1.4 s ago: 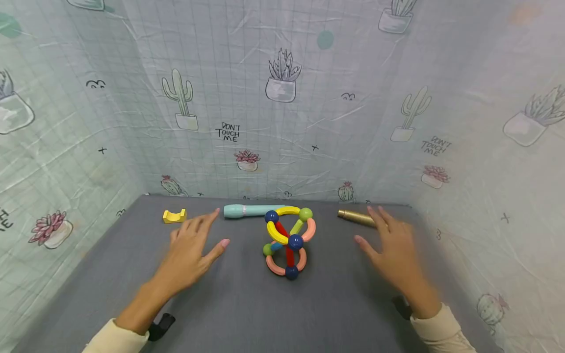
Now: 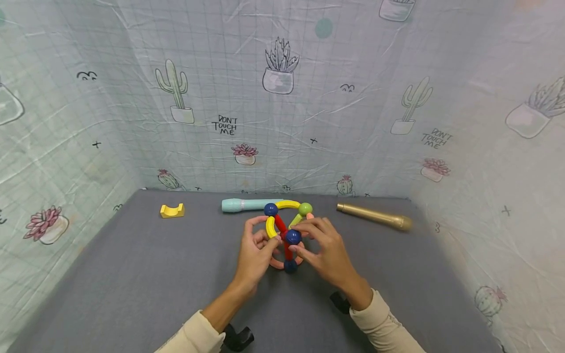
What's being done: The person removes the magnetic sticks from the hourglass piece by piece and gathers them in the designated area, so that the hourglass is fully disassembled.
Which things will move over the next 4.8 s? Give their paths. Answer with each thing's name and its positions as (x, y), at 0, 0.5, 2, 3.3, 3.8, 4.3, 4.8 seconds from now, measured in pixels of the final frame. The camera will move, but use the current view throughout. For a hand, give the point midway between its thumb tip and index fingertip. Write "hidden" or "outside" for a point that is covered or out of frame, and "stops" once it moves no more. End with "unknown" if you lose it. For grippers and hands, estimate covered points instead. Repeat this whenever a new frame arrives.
yellow curved magnetic stick: (270, 228) (251, 236) (167, 275) (165, 281) stops
left hand: (272, 228) (252, 235) (168, 275) (265, 244) (288, 241) (289, 239) (286, 235)

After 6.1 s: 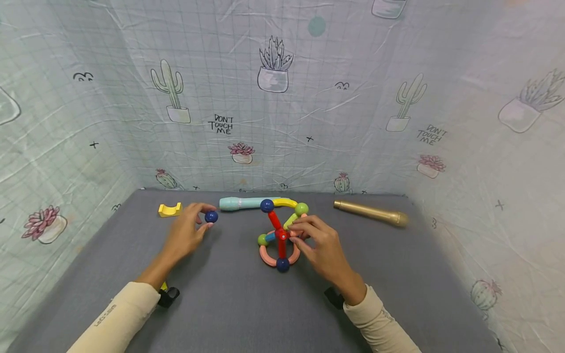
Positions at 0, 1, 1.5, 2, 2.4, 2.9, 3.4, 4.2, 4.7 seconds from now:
red straight magnetic stick: (282, 235) (282, 235) (281, 236) (282, 235) (281, 236) (281, 237) (312, 239) (383, 254) (385, 258)
left hand: (211, 217) (211, 218) (256, 202) (276, 208) stops
right hand: (288, 236) (288, 236) (288, 238) (287, 240) (281, 240) (278, 238) (312, 234) (382, 247) (380, 243)

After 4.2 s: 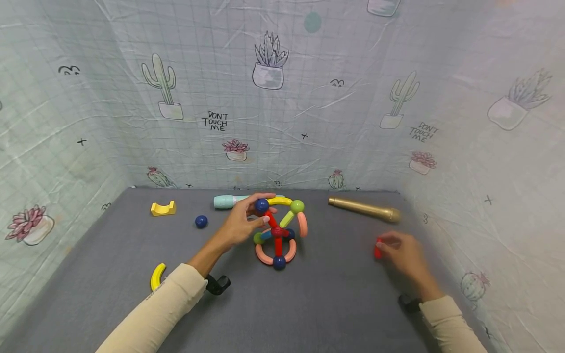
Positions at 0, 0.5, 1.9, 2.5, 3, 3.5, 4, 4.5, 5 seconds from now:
pink curved magnetic stick: (303, 225) (303, 225) (303, 225) (302, 224) (299, 225) (282, 242) (213, 253) (140, 272) (139, 279)
left hand: (270, 207) (270, 208) (266, 202) (300, 226) (299, 224) (284, 238) (215, 250) (144, 270) (141, 270)
right hand: (376, 243) (374, 239) (287, 197) (289, 198) (289, 199) (288, 199) (288, 199) (285, 199) (280, 200)

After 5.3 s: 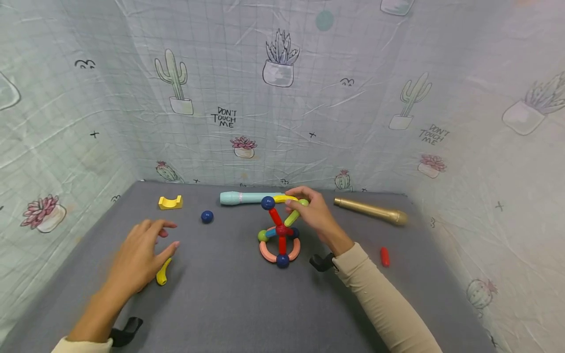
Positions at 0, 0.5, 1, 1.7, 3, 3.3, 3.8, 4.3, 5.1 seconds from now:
blue magnetic ball: (267, 203) (267, 203) (266, 203) (258, 203) (194, 212) stops
yellow curved magnetic stick: (285, 198) (286, 198) (284, 197) (286, 196) (285, 196) (283, 197) (284, 199) (285, 198) (246, 221)
left hand: (176, 237) (264, 207) (269, 206) (260, 205) (194, 210) (223, 198) (279, 199) (280, 199) (239, 215)
right hand: (284, 198) (278, 199) (276, 198) (278, 196) (283, 196) (285, 193) (290, 189) (292, 203) (295, 204)

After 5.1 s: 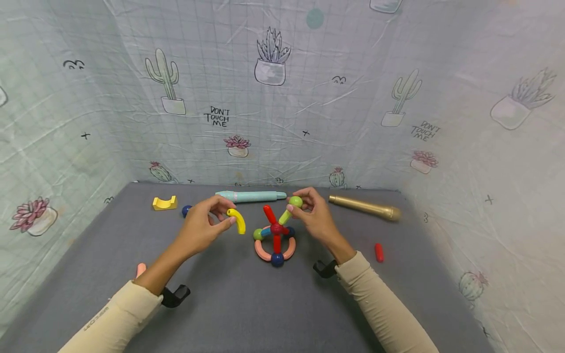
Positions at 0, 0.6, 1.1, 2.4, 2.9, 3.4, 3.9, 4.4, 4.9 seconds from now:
yellow curved magnetic stick: (239, 220) (188, 264) (175, 278) hidden (178, 276) stops
green magnetic ball: (296, 203) (296, 203) (294, 201) (290, 200) (258, 192) (193, 208) (182, 221) stops
light green straight magnetic stick: (285, 217) (285, 217) (285, 217) (283, 215) (283, 214) (283, 214) (284, 213) (283, 213) (300, 208)
left hand: (233, 214) (189, 256) (180, 264) (290, 203) (257, 195) (193, 210) (180, 221) (196, 215) (257, 220)
right hand: (289, 202) (289, 203) (289, 204) (283, 210) (281, 211) (277, 215) (278, 216) (278, 215) (296, 208)

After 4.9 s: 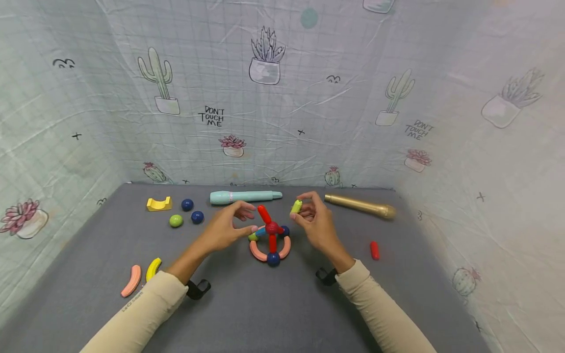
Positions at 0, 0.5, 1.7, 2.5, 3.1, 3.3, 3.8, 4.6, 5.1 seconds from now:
light green straight magnetic stick: (296, 207) (330, 217) (357, 231) (361, 237) (361, 237) (361, 237) (361, 237) hidden hidden
red straight magnetic stick: (264, 214) (265, 215) (267, 216) (267, 216) (266, 219) (267, 219) (284, 217) (323, 224) (352, 238)
left hand: (253, 220) (270, 226) (270, 220) (270, 220) (270, 224) (270, 223) (275, 222) (276, 230) (277, 231)
right hand: (291, 208) (327, 216) (347, 227) (272, 226) (272, 227) (272, 226) (274, 217) (318, 216) (348, 230)

